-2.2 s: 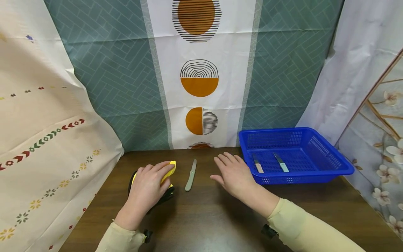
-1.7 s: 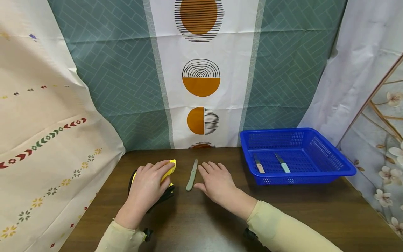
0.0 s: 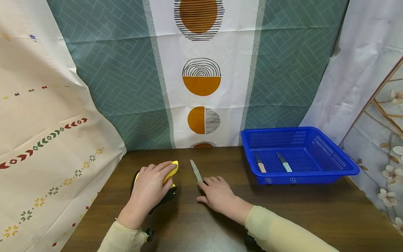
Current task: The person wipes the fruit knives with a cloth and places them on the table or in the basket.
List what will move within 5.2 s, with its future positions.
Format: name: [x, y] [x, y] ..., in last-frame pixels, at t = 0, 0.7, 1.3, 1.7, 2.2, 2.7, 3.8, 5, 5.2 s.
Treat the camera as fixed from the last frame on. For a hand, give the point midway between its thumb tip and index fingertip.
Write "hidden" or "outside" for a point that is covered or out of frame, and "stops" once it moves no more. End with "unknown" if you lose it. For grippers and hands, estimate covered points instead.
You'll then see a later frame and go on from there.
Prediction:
green-handled fruit knife: [199, 177] [212, 180] [210, 178] [210, 178] [219, 178] [225, 175] [228, 183] stops
yellow and black cloth: [157, 182] [157, 183] [167, 182] [178, 180] [183, 182] [185, 183] [196, 190] [186, 186] [184, 185]
left hand: [171, 172] [172, 173] [184, 172] [194, 171] [199, 172] [202, 173] [213, 183] [202, 176] [200, 175]
right hand: [196, 192] [211, 192] [209, 183] [213, 180] [218, 178] [226, 178] [228, 187] stops

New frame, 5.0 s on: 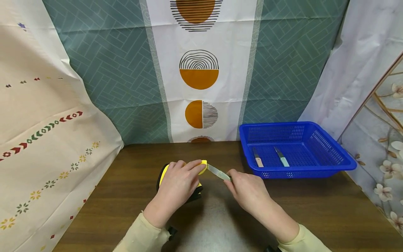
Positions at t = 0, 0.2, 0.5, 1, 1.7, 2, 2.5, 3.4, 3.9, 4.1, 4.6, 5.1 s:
yellow and black cloth: [183, 181] [180, 179] [175, 177] [189, 180] [192, 183] [190, 182] [184, 178] [181, 176] [193, 183] [194, 184] [192, 184] [189, 181]
left hand: [199, 171] [196, 170] [192, 167] [205, 171] [211, 176] [208, 174] [201, 169] [197, 166] [212, 176] [213, 178] [211, 178] [206, 173]

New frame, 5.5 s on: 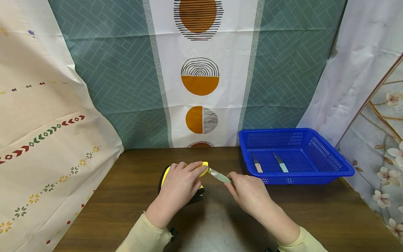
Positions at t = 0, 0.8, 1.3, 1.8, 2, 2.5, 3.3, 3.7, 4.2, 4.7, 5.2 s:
yellow and black cloth: [183, 182] [178, 179] [192, 186] [194, 188] [191, 186] [184, 182] [175, 179] [176, 178] [178, 179] [180, 179] [188, 184]
left hand: [200, 173] [195, 169] [210, 179] [212, 181] [209, 179] [200, 173] [192, 168] [192, 168] [194, 168] [197, 169] [205, 175]

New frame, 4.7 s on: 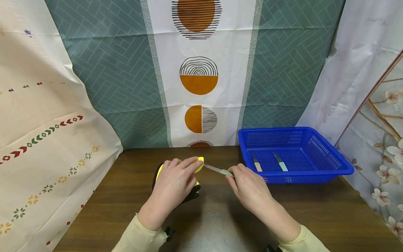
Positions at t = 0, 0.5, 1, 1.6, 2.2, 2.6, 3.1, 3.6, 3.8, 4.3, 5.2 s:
yellow and black cloth: [179, 178] [187, 184] [192, 188] [192, 188] [186, 184] [182, 181] [175, 179] [186, 183] [191, 186] [194, 189] [187, 185]
left hand: [196, 169] [204, 175] [211, 181] [211, 181] [203, 175] [199, 172] [192, 168] [204, 174] [209, 178] [213, 182] [205, 177]

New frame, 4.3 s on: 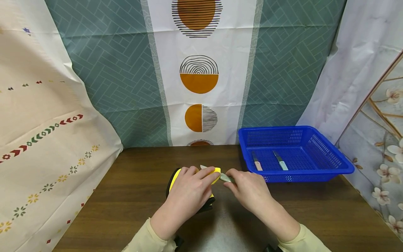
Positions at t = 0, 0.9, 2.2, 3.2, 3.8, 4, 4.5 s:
green-handled fruit knife: [224, 177] [223, 176] [224, 174] [249, 156] [273, 151] [279, 149] [292, 145]
yellow and black cloth: [194, 188] [188, 184] [176, 179] [176, 179] [173, 182] stops
left hand: [213, 181] [205, 176] [193, 168] [192, 169] [190, 172] stops
right hand: [224, 182] [224, 182] [226, 180] [252, 162] [275, 157] [280, 156] [294, 151]

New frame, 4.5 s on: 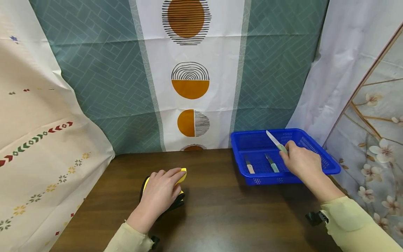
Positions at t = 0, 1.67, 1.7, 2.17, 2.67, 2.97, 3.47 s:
green-handled fruit knife: [281, 148] hidden hidden [289, 163] [288, 162] hidden hidden

